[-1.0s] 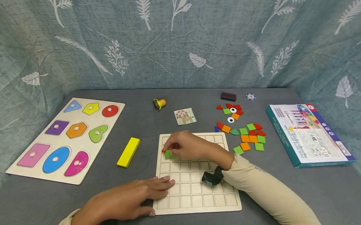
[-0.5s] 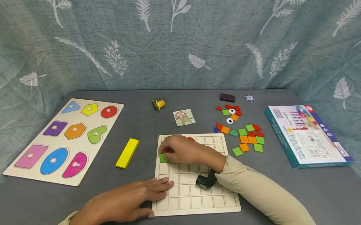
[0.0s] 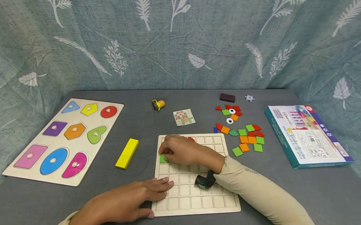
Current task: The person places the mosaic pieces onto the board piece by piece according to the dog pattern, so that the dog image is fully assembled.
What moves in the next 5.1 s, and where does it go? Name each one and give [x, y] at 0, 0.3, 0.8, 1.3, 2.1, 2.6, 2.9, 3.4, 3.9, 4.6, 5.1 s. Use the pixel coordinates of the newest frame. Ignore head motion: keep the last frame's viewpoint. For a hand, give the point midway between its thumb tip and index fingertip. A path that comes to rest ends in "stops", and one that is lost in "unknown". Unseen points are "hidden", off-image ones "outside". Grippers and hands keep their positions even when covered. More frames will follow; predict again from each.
red quarter-circle tile: [219, 126] [219, 126] [219, 126] [219, 126] [219, 126] [218, 126] [216, 125] [207, 127] [191, 135] [171, 152] [164, 167]
right hand: [156, 155] [160, 151] [175, 133] [192, 127] [208, 123] [209, 126] [209, 124] [200, 125] [184, 132] [165, 148] [157, 162]

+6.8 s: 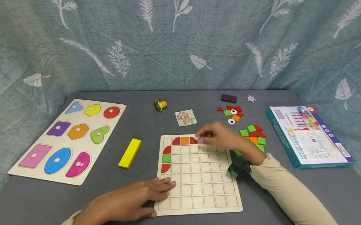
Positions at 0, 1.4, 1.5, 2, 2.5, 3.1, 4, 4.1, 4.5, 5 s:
round white eye tile: [231, 121] [228, 121] [228, 122] [226, 122] [212, 127] [192, 137] [177, 150] stops
right hand: [191, 139] [218, 119] [217, 119] [215, 121] [203, 124] [184, 134] [169, 146] [169, 146] [168, 147] [182, 136]

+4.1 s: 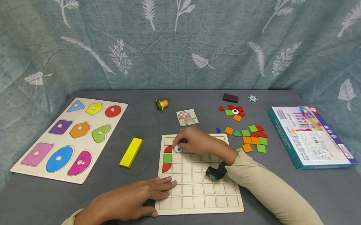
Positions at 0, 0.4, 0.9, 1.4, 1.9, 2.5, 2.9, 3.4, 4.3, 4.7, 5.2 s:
red quarter-circle tile: [240, 109] [240, 109] [240, 109] [240, 109] [239, 109] [239, 109] [241, 109] [242, 103] [208, 118] [199, 130] [182, 146]
right hand: [169, 145] [169, 146] [182, 135] [205, 117] [228, 105] [231, 107] [232, 108] [230, 104] [200, 117] [191, 129] [176, 144]

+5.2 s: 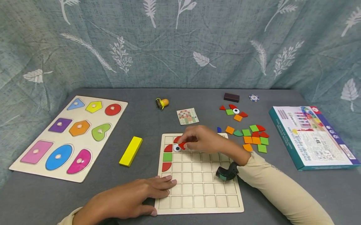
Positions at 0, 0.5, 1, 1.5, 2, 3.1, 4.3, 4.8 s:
red quarter-circle tile: [182, 146] [177, 157] stops
red quarter-circle tile: [244, 114] [244, 114] [244, 114] [244, 114] hidden [243, 113] [215, 123] [195, 140]
right hand: [176, 143] [170, 154] [172, 149] [197, 125] [219, 114] [233, 114] [205, 123] [187, 137]

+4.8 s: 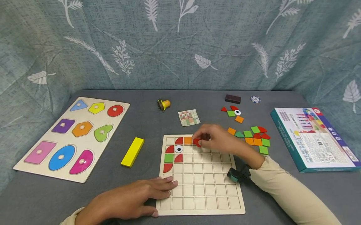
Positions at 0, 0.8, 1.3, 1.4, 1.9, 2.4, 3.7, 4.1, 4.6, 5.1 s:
red quarter-circle tile: [197, 142] [179, 164] [178, 168] stops
right hand: [189, 140] [172, 160] [171, 163] [171, 163] [171, 164] [177, 150] [219, 114] [219, 110] [214, 106] [214, 108]

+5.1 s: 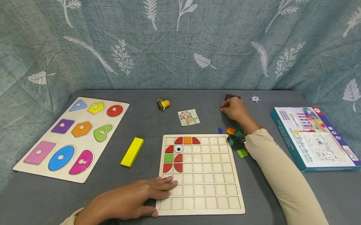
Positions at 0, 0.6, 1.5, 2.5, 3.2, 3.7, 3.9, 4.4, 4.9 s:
small red triangle tile: [223, 107] [213, 115] [194, 134] [187, 149] stops
right hand: [214, 108] [205, 114] [187, 134] [179, 148] [184, 138] [202, 122] [211, 117] [228, 109] [228, 112]

